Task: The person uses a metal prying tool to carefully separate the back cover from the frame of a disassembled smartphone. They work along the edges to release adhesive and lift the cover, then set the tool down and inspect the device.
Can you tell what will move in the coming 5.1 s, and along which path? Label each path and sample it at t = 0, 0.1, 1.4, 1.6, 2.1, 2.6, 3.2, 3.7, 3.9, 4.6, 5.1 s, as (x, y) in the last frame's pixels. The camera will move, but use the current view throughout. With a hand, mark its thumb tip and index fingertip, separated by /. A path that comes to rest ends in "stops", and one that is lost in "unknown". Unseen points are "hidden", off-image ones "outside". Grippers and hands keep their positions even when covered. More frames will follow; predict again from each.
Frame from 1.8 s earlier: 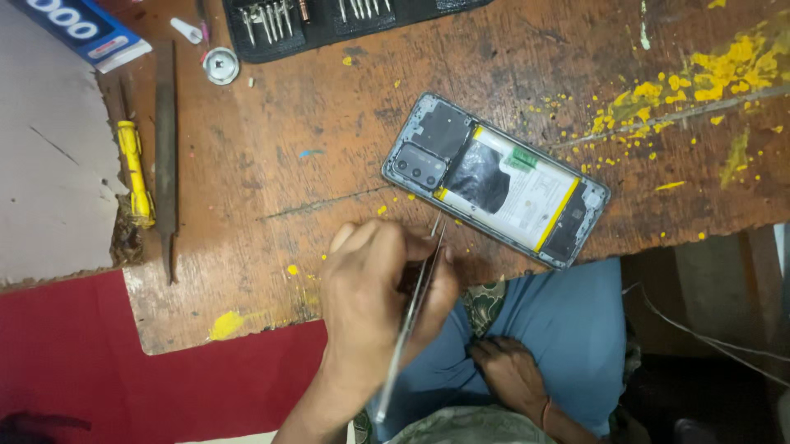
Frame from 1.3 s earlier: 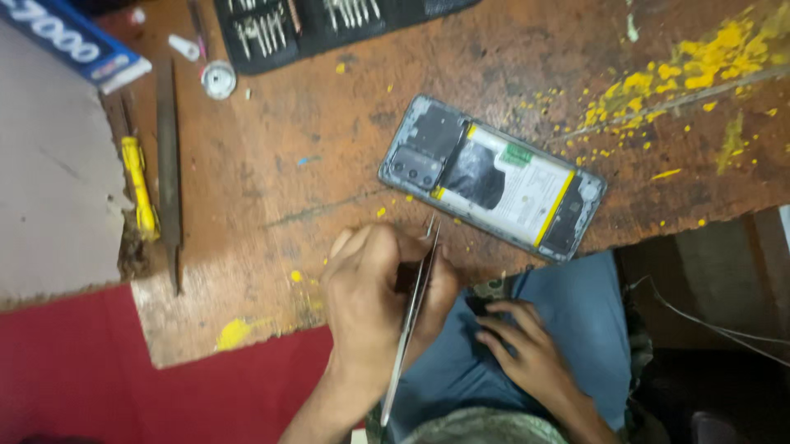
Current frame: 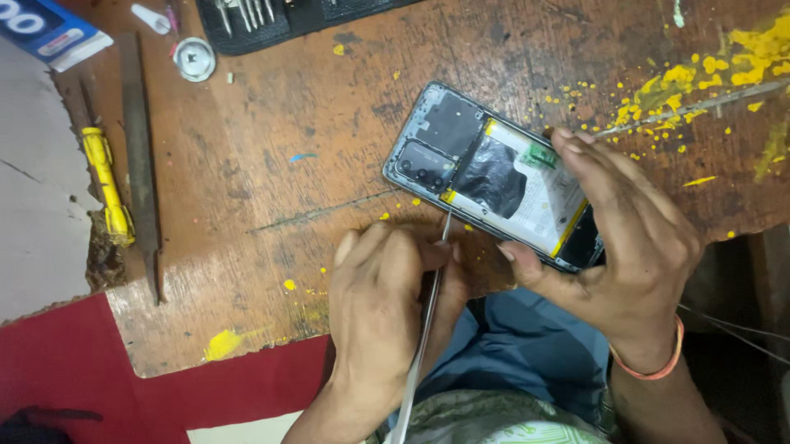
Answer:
left hand: (458, 261)/(438, 253) (456, 264)/(439, 260) (456, 263)/(437, 256) (457, 265)/(442, 258) (453, 268)/(439, 254) (457, 268)/(440, 257) (458, 270)/(442, 255) (454, 259)/(438, 253) (458, 259)/(443, 250) (469, 270)/(454, 263) (462, 266)/(444, 259)

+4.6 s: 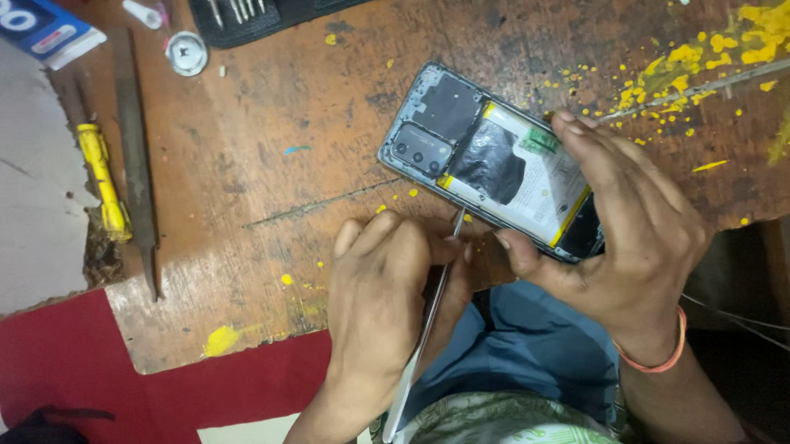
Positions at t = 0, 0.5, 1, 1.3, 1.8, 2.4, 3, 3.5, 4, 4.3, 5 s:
metal tweezers: (427, 323) (424, 321) (423, 319) (417, 319) (355, 325) (356, 252) stops
smartphone with exposed battery: (496, 164) (496, 162) (496, 160) (495, 160) (489, 163) (481, 175) (473, 171) (478, 169) (472, 170) stops
left hand: (467, 262)/(450, 255) (459, 258)/(440, 251) (455, 252)/(438, 242) (451, 249)/(436, 241) (411, 245)/(389, 220) (353, 231)/(380, 168) (346, 232)/(375, 168) (351, 227)/(373, 172) (346, 226)/(375, 169) (345, 229)/(374, 170) (342, 234)/(375, 169)
right hand: (495, 217)/(569, 126) (493, 219)/(570, 128) (491, 219)/(570, 126) (491, 215)/(569, 124) (491, 248)/(523, 163) (489, 257)/(449, 205) (488, 251)/(429, 205) (522, 254)/(482, 225) (440, 215)/(439, 192) (460, 201)/(447, 179) (444, 221)/(442, 190)

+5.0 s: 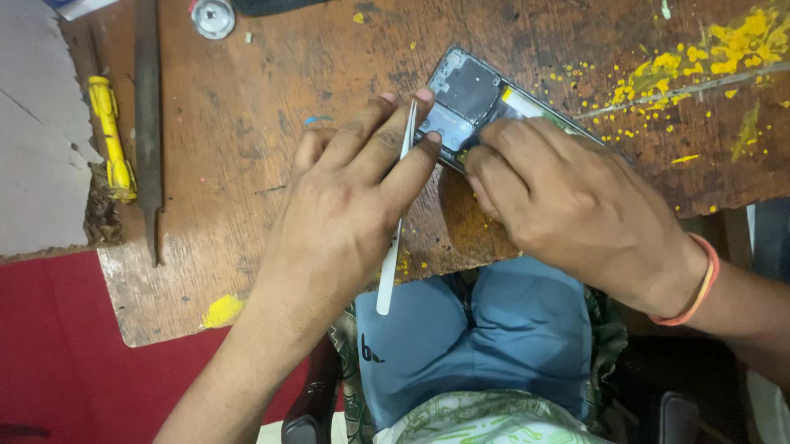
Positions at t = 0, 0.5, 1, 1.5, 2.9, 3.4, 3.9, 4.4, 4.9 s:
metal tweezers: (399, 207) (398, 223) (464, 398) (462, 285) (461, 278) stops
left hand: (386, 192)/(425, 136) (419, 184)/(419, 144) (528, 325)/(530, 275) (505, 219)/(484, 228) (507, 216)/(486, 224) (501, 217)/(482, 223) stops
right hand: (480, 187)/(483, 157) (547, 150)/(558, 138) (547, 258)/(563, 171) (534, 218)/(554, 167) stops

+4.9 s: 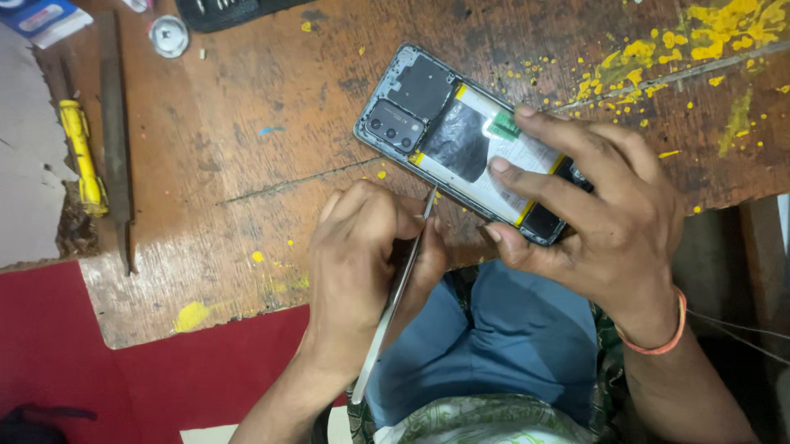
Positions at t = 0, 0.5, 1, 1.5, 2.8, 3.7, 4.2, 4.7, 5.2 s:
metal tweezers: (396, 295) (395, 296) (398, 298) (407, 316) (553, 258) (544, 256) stops
smartphone with exposed battery: (469, 144) (471, 144) (469, 143) (469, 142) (472, 212) stops
left hand: (438, 225)/(411, 238) (437, 226)/(410, 235) (441, 234)/(418, 242) (451, 259)/(424, 265) (331, 163)/(316, 148) (336, 204)/(327, 195) (340, 176)/(321, 160) (346, 243)/(285, 245) (342, 235)/(270, 247)
right hand: (487, 220)/(501, 168) (485, 217)/(500, 168) (487, 219)/(501, 167) (485, 215)/(503, 164) (537, 259)/(533, 259) (523, 260)/(527, 259) stops

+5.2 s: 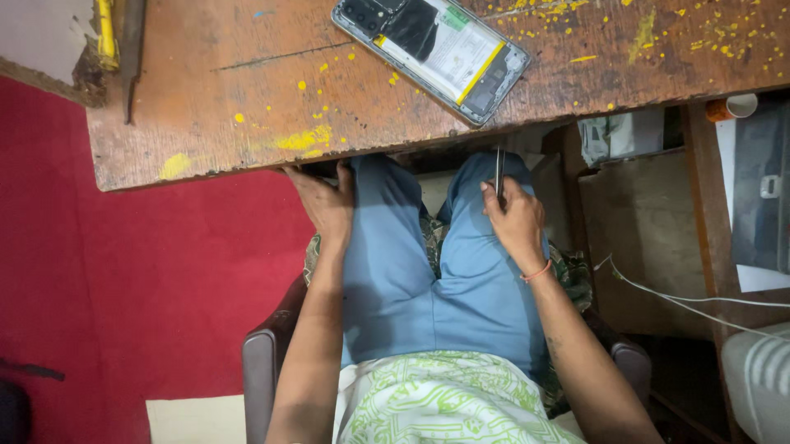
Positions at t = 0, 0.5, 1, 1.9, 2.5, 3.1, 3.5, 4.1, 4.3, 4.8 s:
left hand: (343, 166)/(283, 163) (341, 172)/(285, 162) (343, 163)/(294, 157) (351, 131)/(335, 118) (348, 146)/(318, 132) (348, 137)/(338, 130) (345, 158)/(301, 147) (347, 155)/(295, 149) (349, 145)/(320, 130) (350, 136)/(331, 127)

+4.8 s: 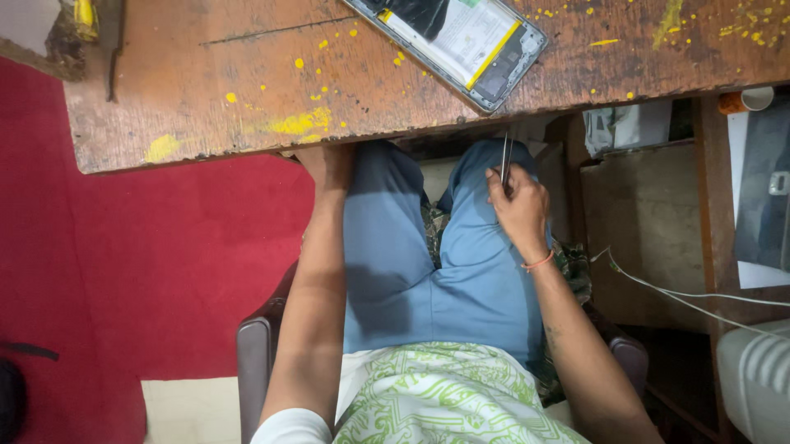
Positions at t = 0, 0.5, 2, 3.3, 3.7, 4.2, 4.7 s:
metal tweezers: (506, 168) (507, 170) (432, 222) outside outside outside outside
smartphone with exposed battery: (442, 28) (442, 28) (442, 28) outside outside outside outside
left hand: (352, 119)/(332, 109) (350, 127)/(318, 114) (411, 222)/(441, 184) outside outside outside outside
right hand: (488, 172)/(493, 176) (489, 172)/(495, 176) (431, 249)/(449, 254) outside outside outside outside

